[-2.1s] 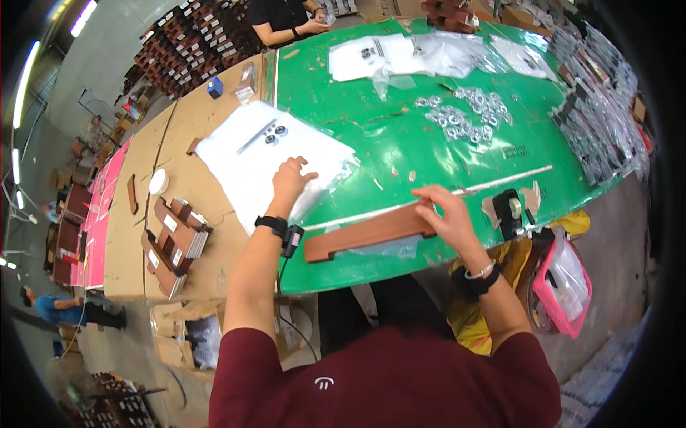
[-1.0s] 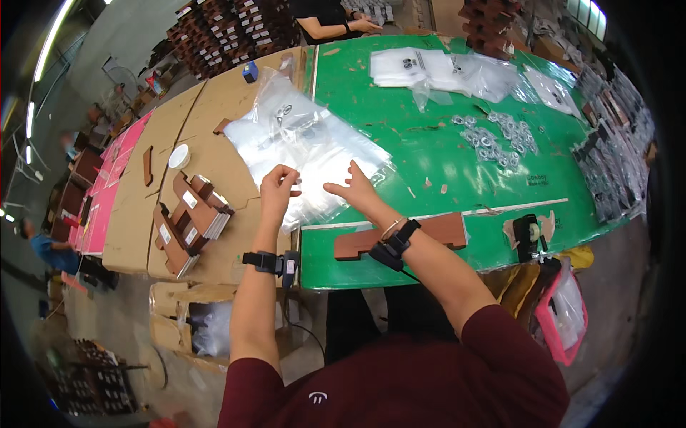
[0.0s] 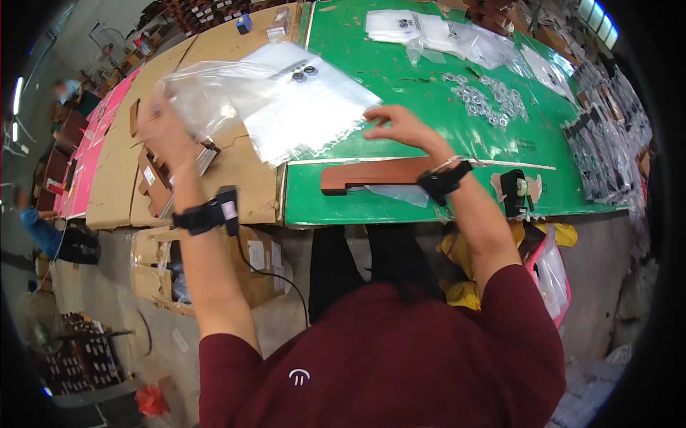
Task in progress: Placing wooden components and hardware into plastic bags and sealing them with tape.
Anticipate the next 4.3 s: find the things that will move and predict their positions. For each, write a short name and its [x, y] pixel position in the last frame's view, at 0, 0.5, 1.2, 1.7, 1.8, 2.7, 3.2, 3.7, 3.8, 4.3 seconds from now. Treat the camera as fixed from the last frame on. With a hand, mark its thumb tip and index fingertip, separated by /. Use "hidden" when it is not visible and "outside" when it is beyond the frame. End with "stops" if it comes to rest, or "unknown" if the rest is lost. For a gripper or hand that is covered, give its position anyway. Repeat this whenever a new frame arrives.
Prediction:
brown wooden component bundle: [384, 173] [385, 181] [381, 197] [407, 170] [407, 172] [369, 152] [353, 148] [362, 158] [359, 164] [361, 179]
large clear plastic bag: [220, 96] [230, 145] [264, 173] [257, 166] [254, 162] [372, 142] [364, 139] [365, 150] [362, 155] [360, 184]
left hand: [178, 90]/[182, 97] [254, 171]/[243, 152] [338, 205]/[320, 181] [294, 186]/[288, 167] [289, 176]/[283, 159] [388, 216]/[400, 192] [404, 231]/[424, 213] [299, 143]/[268, 128] [293, 120]/[302, 119] [343, 192]/[344, 184]
right hand: [369, 133]/[369, 116] [403, 187]/[408, 167] [404, 204]/[408, 177] [424, 190]/[429, 159] [428, 188]/[435, 158] [378, 180]/[365, 171] [361, 168]/[361, 156] [363, 179]/[379, 151] [359, 187]/[375, 156] [365, 207]/[376, 177]

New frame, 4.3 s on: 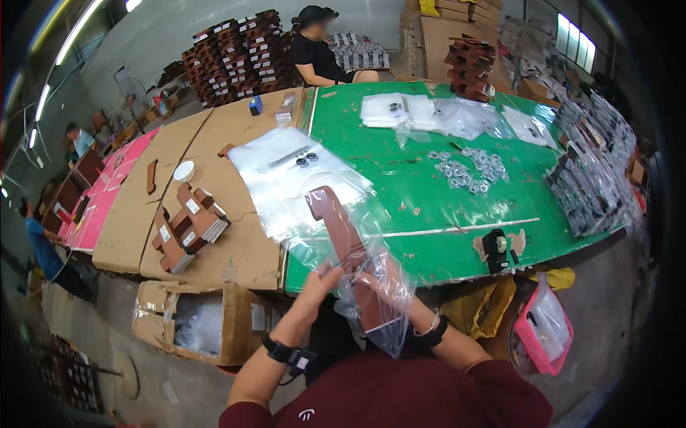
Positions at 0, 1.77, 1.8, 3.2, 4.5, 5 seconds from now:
brown wooden component bundle: [352, 251] [350, 239] [350, 239] [357, 242] [357, 235] [357, 235]
large clear plastic bag: [352, 257] [375, 261] [373, 262] [396, 243] [378, 259] [380, 256]
left hand: [336, 263]/[338, 257] [300, 282]/[301, 257] [297, 279]/[303, 255] [327, 270]/[330, 275] [412, 251]/[413, 240] [411, 252]/[412, 241]
right hand: [355, 276]/[365, 250] [459, 275]/[451, 259] [450, 287]/[450, 265] [487, 214]/[492, 224] [419, 219]/[431, 217] [437, 210]/[440, 215]

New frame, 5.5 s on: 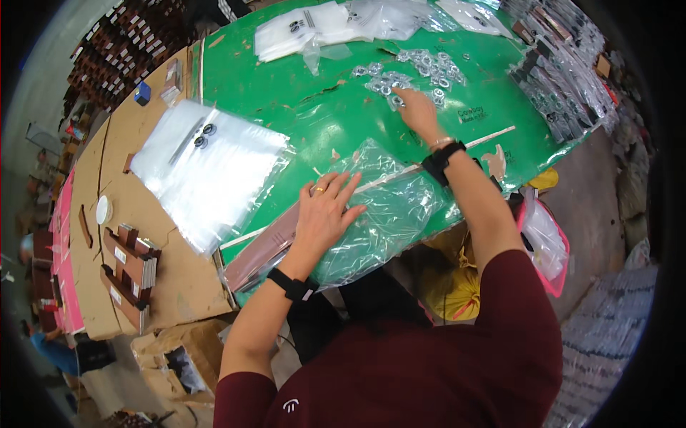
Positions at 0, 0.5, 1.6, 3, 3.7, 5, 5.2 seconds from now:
large clear plastic bag: [338, 219] [329, 221] [314, 237] [326, 224] stops
small packet of metal washers: [397, 101] [409, 114] [348, 221] [311, 259] stops
left hand: [360, 207]/[357, 176] [385, 177]/[401, 157] [412, 195]/[420, 185] [363, 248]/[380, 229] [367, 248]/[384, 228] [363, 225]/[367, 185] [346, 219]/[327, 163]
right hand: [395, 107]/[394, 97] [404, 97]/[410, 97] [381, 210]/[362, 195] [380, 142]/[381, 147] [370, 160]/[376, 136] [383, 148]/[390, 146] [384, 147]/[388, 148]

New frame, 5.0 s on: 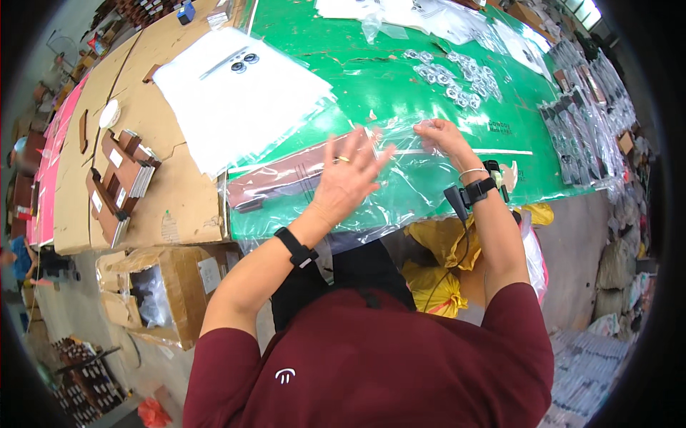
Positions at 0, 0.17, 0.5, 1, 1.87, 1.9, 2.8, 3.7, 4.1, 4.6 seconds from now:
large clear plastic bag: [338, 184] [338, 184] [340, 180] [340, 187] [328, 187] [327, 187] [322, 189] [317, 193] [319, 193] [313, 198]
left hand: [377, 191]/[397, 151] [362, 181]/[364, 119] [354, 177]/[355, 120] [365, 177]/[361, 127] [356, 163]/[344, 118] [358, 163]/[343, 116] [335, 149]/[346, 136] [324, 166]/[320, 142] [337, 176]/[334, 136] [335, 156]/[334, 154]
right hand: [415, 127]/[419, 129] [415, 127]/[417, 130] [418, 127]/[420, 129] [419, 125]/[418, 129] [382, 117]/[384, 122] [372, 120]/[374, 124] [326, 171]/[329, 159] [395, 213]/[395, 210] [392, 202]/[400, 187] [397, 223]/[385, 203]

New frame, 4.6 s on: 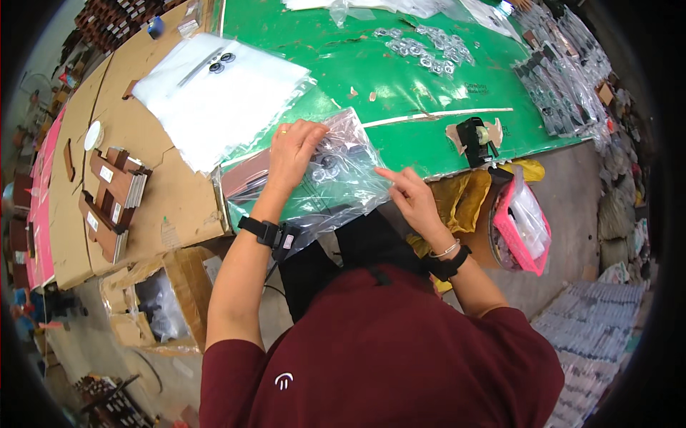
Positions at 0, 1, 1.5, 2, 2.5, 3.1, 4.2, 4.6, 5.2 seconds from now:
brown wooden component bundle: [289, 158] [289, 158] [293, 154] [292, 153] [283, 149] [292, 144] [288, 146] [297, 140] [331, 150]
large clear plastic bag: [309, 179] [307, 177] [298, 167] [291, 164] [281, 150] [290, 150] [287, 154] [293, 146] [320, 160]
left hand: [324, 134]/[323, 133] [323, 162]/[325, 133] [319, 165]/[324, 143] [308, 190]/[302, 156] [229, 140]/[234, 131] [328, 135]/[328, 119] [328, 122]/[318, 127] [336, 122]/[324, 123] [371, 150]/[362, 146]
right hand: [394, 192]/[380, 173] [376, 168]/[364, 164] [349, 136]/[342, 129] [352, 134]/[342, 124] [347, 136]/[337, 120] [348, 138]/[347, 123] [339, 115]/[348, 128] [343, 110]/[348, 115] [384, 140]/[379, 127]

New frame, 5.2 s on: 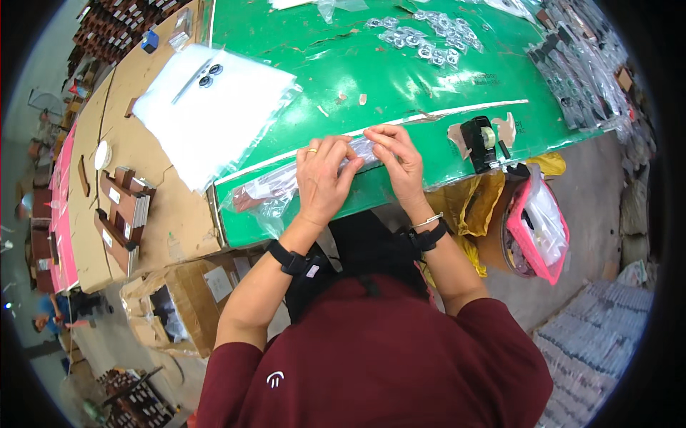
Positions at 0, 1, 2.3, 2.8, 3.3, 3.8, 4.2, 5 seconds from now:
brown wooden component bundle: [307, 174] [313, 175] [332, 174] [334, 173] [337, 187] [340, 187] [336, 177] [333, 168]
large clear plastic bag: [307, 177] [313, 177] [331, 176] [334, 175] [337, 191] [340, 191] [336, 181] [333, 170]
strip of clear tape: hidden hidden [490, 178] [488, 169] [405, 150] [405, 152] [408, 154] [394, 146]
left hand: [360, 163]/[350, 160] [359, 168]/[365, 152] [378, 162]/[382, 147] [379, 160]/[383, 146] [389, 176]/[404, 162] [391, 181]/[404, 168] [389, 164]/[393, 151] [383, 150]/[373, 130]
right hand: [375, 151]/[368, 136] [437, 138]/[442, 124] [494, 187]/[498, 177] [480, 178]/[481, 181] [404, 150]/[409, 151] [406, 153]/[413, 154] [409, 160]/[418, 155] [396, 156]/[418, 140]

